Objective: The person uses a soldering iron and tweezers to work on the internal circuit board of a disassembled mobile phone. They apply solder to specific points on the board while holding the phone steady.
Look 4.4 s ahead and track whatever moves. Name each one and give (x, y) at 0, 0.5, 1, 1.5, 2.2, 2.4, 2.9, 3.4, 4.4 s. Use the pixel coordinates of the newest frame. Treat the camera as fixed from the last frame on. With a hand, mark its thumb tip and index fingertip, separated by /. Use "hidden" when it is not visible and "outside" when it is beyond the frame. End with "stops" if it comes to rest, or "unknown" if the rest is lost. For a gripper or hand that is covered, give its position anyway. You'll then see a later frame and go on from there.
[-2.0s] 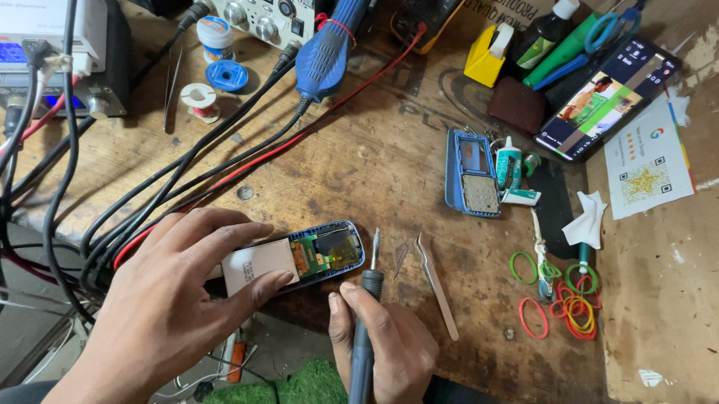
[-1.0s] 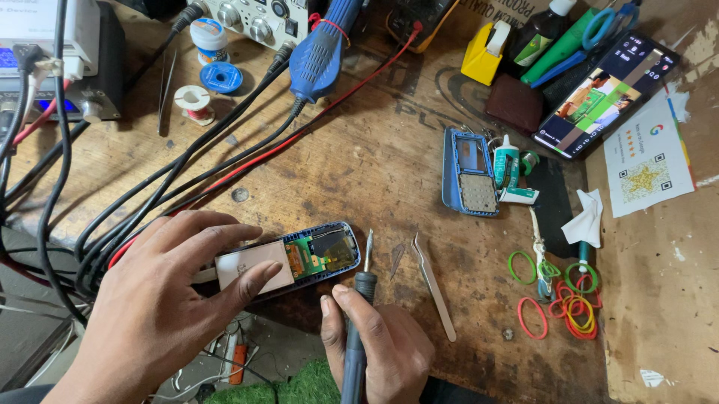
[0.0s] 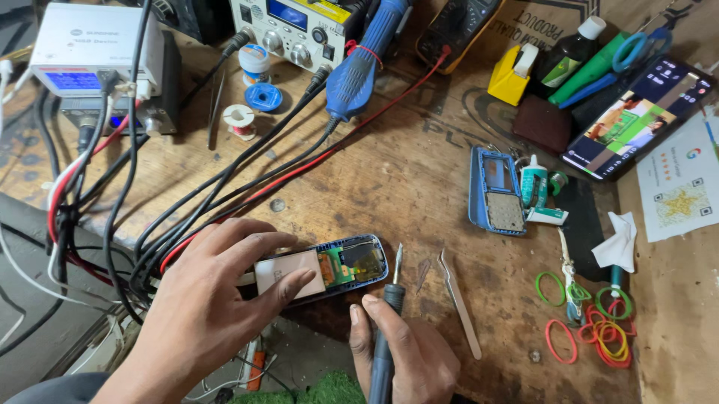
soldering iron with blue-grey handle: (385, 337) (390, 324) (387, 325) (386, 325) (467, 355) (536, 394) (553, 393) (531, 381) (308, 334)
curved silver tweezers: (460, 305) (460, 305) (460, 305) (460, 305) (460, 305) (460, 305) (449, 269) (192, 193) (103, 212)
opened blue phone with exposed circuit board: (318, 272) (322, 271) (319, 270) (316, 268) (307, 261) stops
left hand: (301, 279)/(291, 238) (302, 281)/(291, 241) (298, 281)/(287, 239) (302, 281)/(293, 242) (386, 291)/(363, 293) (450, 310)/(418, 305) (439, 286)/(406, 287) (214, 190)/(192, 158) (78, 191)/(83, 179)
right hand: (356, 313)/(373, 297) (358, 313)/(375, 296) (356, 310)/(374, 294) (357, 306)/(372, 295) (425, 347)/(467, 347) (497, 391)/(544, 391) (527, 367)/(545, 369) (505, 366)/(536, 352) (279, 322)/(299, 289)

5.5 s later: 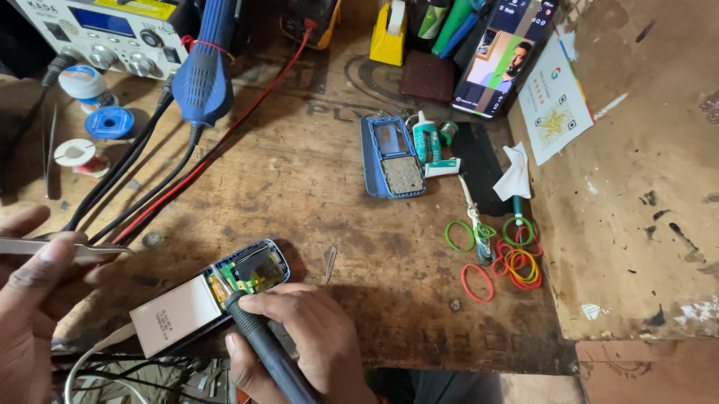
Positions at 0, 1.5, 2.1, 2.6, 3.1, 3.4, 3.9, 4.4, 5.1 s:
soldering iron with blue-grey handle: (263, 342) (279, 351) (274, 351) (275, 349) (268, 350) (302, 324) (294, 340) (306, 346) (289, 334)
curved silver tweezers: (51, 249) (127, 238) (122, 239) (124, 239) (122, 241) (117, 239) (113, 211) (114, 194) (113, 213)
opened blue phone with exposed circuit board: (210, 296) (210, 296) (210, 296) (210, 296) (210, 296) (200, 297) (217, 304) (230, 305) (211, 298)
left hand: (56, 243)/(42, 215) (155, 242)/(149, 219) (148, 243)/(144, 220) (151, 243)/(146, 222) (154, 241)/(146, 224) (157, 246)/(151, 226) (166, 238)/(167, 227) (167, 233)/(171, 221) (166, 239)/(166, 224)
right hand: (237, 337)/(252, 302) (229, 346)/(265, 303) (230, 342)/(264, 303) (243, 335)/(263, 302) (238, 335)/(250, 298) (246, 340)/(270, 286) (290, 355)/(299, 318) (331, 358)/(320, 332) (281, 337)/(296, 305)

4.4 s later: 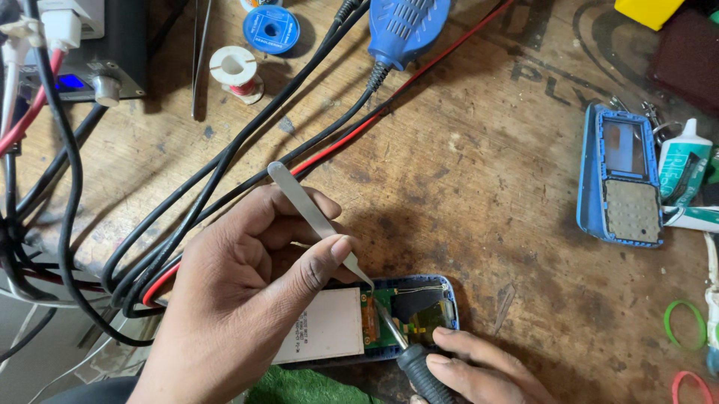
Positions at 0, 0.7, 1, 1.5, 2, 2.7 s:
soldering iron with blue-grey handle: (422, 376) (432, 390) (431, 397) (433, 400) (435, 402) outside
curved silver tweezers: (319, 222) (318, 236) (315, 241) (315, 240) (316, 242) (306, 243)
opened blue phone with exposed circuit board: (363, 321) (361, 332) (357, 340) (355, 343) (357, 343) (346, 349)
left hand: (338, 248)/(337, 223) (338, 260)/(333, 228) (338, 264)/(331, 233) (333, 265)/(329, 232) (334, 266)/(331, 229) (327, 266)/(327, 237)
right hand: (450, 403)/(444, 368) (419, 385)/(448, 358) (418, 383)/(438, 367) (414, 385)/(435, 371) (421, 377)/(441, 368) (490, 387)/(478, 351)

